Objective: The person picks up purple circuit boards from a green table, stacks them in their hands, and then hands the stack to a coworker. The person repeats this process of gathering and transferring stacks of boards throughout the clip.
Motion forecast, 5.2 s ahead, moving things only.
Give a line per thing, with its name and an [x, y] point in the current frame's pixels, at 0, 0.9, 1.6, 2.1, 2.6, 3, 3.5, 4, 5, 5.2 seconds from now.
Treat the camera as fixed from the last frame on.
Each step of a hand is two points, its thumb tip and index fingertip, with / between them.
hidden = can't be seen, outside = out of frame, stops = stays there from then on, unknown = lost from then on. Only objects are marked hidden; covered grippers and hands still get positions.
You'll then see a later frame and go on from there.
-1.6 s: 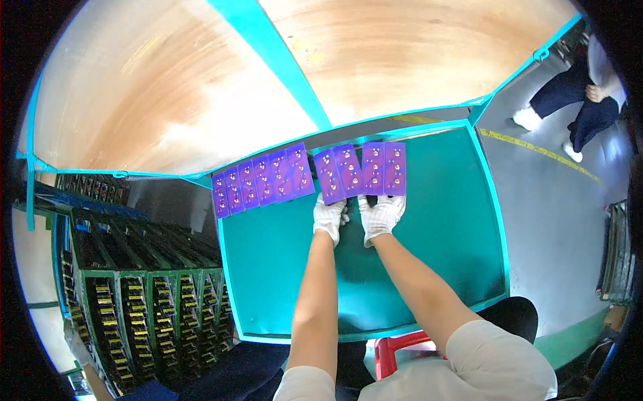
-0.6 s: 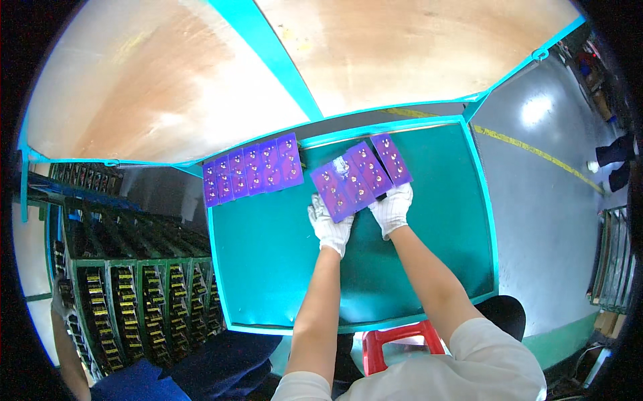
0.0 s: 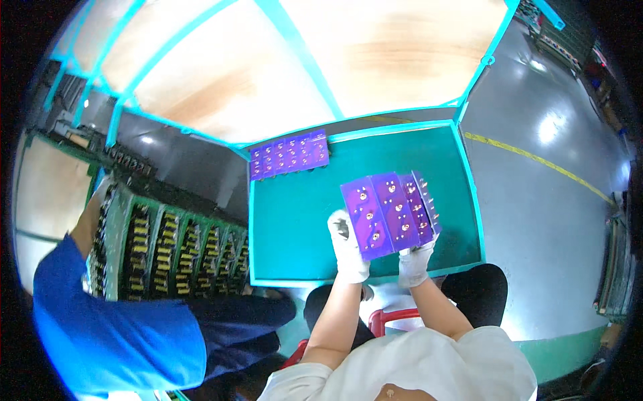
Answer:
bunch of four purple circuit boards: [393, 214] [362, 355] [386, 374] [375, 361] [351, 367] [326, 365] [298, 345] [277, 332] [142, 295] [141, 269]
left hand: [359, 221]/[350, 201] [317, 375]/[323, 345] outside/[354, 375] [327, 379]/[331, 366] [327, 373]/[321, 362] [296, 366]/[293, 349] [257, 353]/[260, 340] [243, 337]/[248, 318] [123, 339]/[165, 357] [140, 315]/[137, 304]
right hand: [397, 235]/[424, 213] [388, 365]/[411, 346] [406, 384]/[442, 363] [393, 394]/[431, 374] [365, 396]/[403, 385] [340, 396]/[363, 386] [316, 381]/[326, 369] [292, 382]/[278, 370] [156, 322]/[143, 315] [159, 327]/[150, 311]

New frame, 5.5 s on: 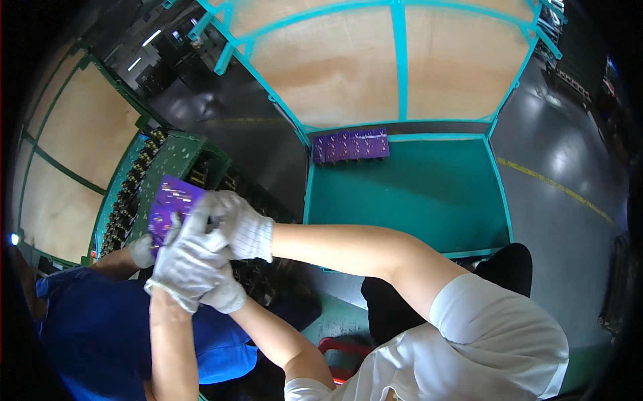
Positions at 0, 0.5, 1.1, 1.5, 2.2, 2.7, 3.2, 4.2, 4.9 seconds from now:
bunch of four purple circuit boards: [175, 206] [129, 225] hidden hidden hidden hidden hidden hidden hidden
purple circuit board: [355, 145] [355, 145] [355, 145] [355, 145] [355, 145] [355, 145] [355, 145] [394, 198] [398, 208]
purple circuit board: [367, 144] [367, 144] [367, 144] [367, 144] [367, 144] [367, 144] [367, 144] [408, 194] [413, 205]
purple circuit board: [381, 142] [381, 142] [381, 142] [381, 142] [381, 142] [381, 142] [375, 144] [422, 189] [427, 199]
left hand: [218, 260]/[224, 229] [194, 239]/[201, 215] [307, 249]/[296, 253] [307, 247]/[294, 248] [307, 250]/[300, 249] [304, 253]/[295, 252] [301, 258]/[293, 256] [301, 249]/[294, 245] [403, 224]/[396, 207]
right hand: [203, 259]/[184, 220] [307, 226]/[305, 214] [397, 204]/[399, 187] [398, 197]/[399, 182] [397, 201]/[400, 186] [395, 204]/[398, 188] [372, 163]/[388, 146] [419, 212]/[422, 197] [421, 226]/[429, 205]

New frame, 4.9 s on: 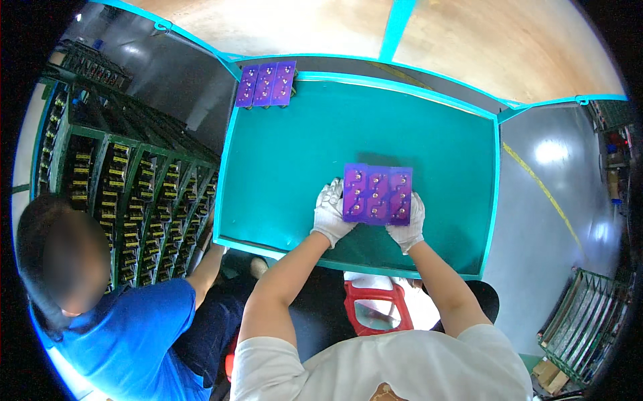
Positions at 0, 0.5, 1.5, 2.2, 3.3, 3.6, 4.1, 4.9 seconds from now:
purple circuit board: [355, 192] [333, 183] [324, 180] [324, 180] [336, 185] [335, 185] [335, 185] [330, 166]
purple circuit board: [378, 195] [386, 202] [374, 195] [383, 205] [383, 205] [384, 205] [407, 204] [384, 187]
purple circuit board: [401, 196] [410, 190] [405, 188] [425, 182] [427, 185] [428, 185] [441, 210] [415, 185]
left hand: [358, 210]/[354, 185] [336, 197]/[327, 180] [386, 216]/[370, 202] [334, 198]/[322, 202] [344, 208]/[319, 206] [381, 208]/[355, 192] [407, 222]/[387, 198] [357, 171]/[341, 163]
right hand: [383, 216]/[401, 192] [402, 206]/[406, 194] [388, 205]/[404, 188] [410, 196]/[427, 186] [423, 194]/[439, 186] [425, 196]/[440, 187] [425, 220]/[444, 216] [394, 208]/[413, 192]

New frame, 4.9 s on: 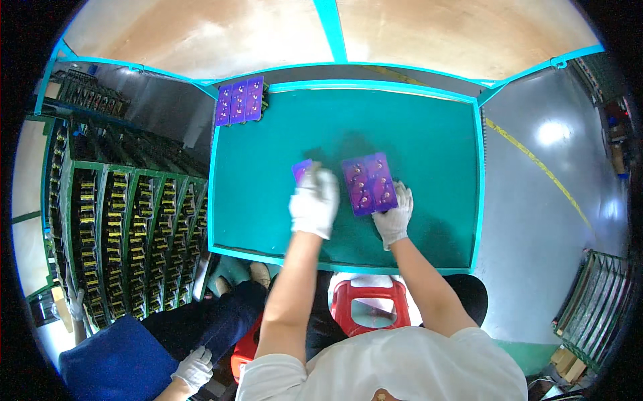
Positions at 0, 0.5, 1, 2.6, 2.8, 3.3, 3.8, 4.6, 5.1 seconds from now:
purple circuit board: [303, 172] [321, 188] [342, 224] [214, 385] [197, 382] [152, 368] [139, 369] hidden hidden
purple circuit board: [358, 186] [350, 188] [381, 236] outside outside outside [127, 391] hidden hidden
purple circuit board: [382, 181] [373, 182] [407, 228] outside outside [165, 390] [129, 362] hidden hidden
left hand: [324, 175]/[311, 169] [337, 212]/[325, 185] [360, 269]/[351, 233] outside/[200, 394] outside/[193, 382] [176, 395]/[156, 371] [139, 375]/[158, 358] [205, 215]/[203, 209] [241, 129]/[223, 122]
right hand: [373, 205]/[390, 188] [363, 207]/[371, 179] [376, 256]/[391, 223] outside outside outside/[159, 390] [152, 383]/[122, 354] [255, 195]/[261, 179] [275, 130]/[287, 95]

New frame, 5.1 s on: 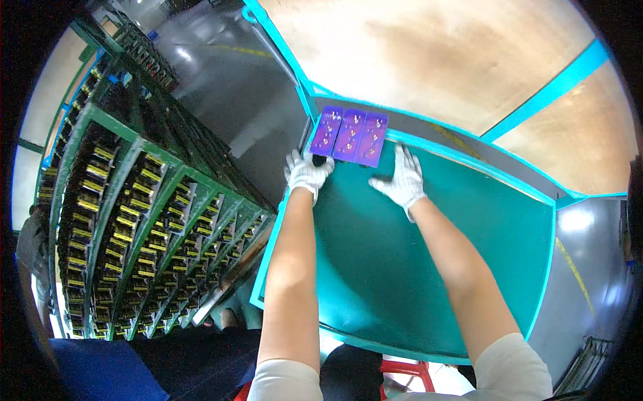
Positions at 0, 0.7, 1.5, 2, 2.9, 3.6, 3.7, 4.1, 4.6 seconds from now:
bunch of three purple circuit boards: [350, 135] [401, 241] hidden hidden hidden hidden hidden outside outside
left hand: [331, 162]/[307, 144] [377, 260]/[371, 238] unknown
right hand: [374, 181]/[399, 145] [395, 266]/[414, 236] outside outside unknown

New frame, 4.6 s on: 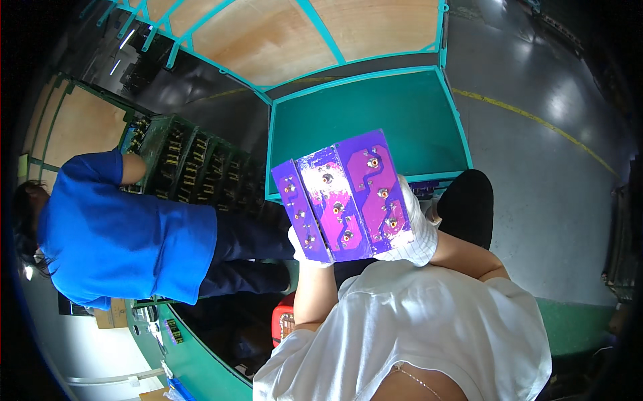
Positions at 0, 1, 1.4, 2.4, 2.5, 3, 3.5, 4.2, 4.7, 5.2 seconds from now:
bunch of three purple circuit boards: [342, 198] hidden hidden [224, 163] [218, 168] [191, 171] [130, 166] hidden hidden hidden
green hinged rack tray: [362, 129] [362, 129] [362, 129] [362, 129] [362, 129] [362, 129] [352, 128] [363, 133] [365, 134] [354, 79]
left hand: [296, 218]/[303, 193] [356, 149]/[358, 133] [296, 160]/[305, 149] [172, 195]/[192, 170] [179, 188]/[204, 174] [176, 192]/[176, 179] [289, 192]/[292, 193] [320, 191]/[316, 191] [320, 192]/[317, 191] [316, 198]/[313, 196]
right hand: [350, 233]/[350, 190] [242, 226]/[235, 170] [219, 221]/[218, 176] [200, 169]/[194, 168] [201, 184]/[192, 170] [205, 196]/[181, 165] [370, 176]/[369, 172] [420, 183]/[413, 187] [438, 162]/[430, 161] [414, 8]/[403, 12]

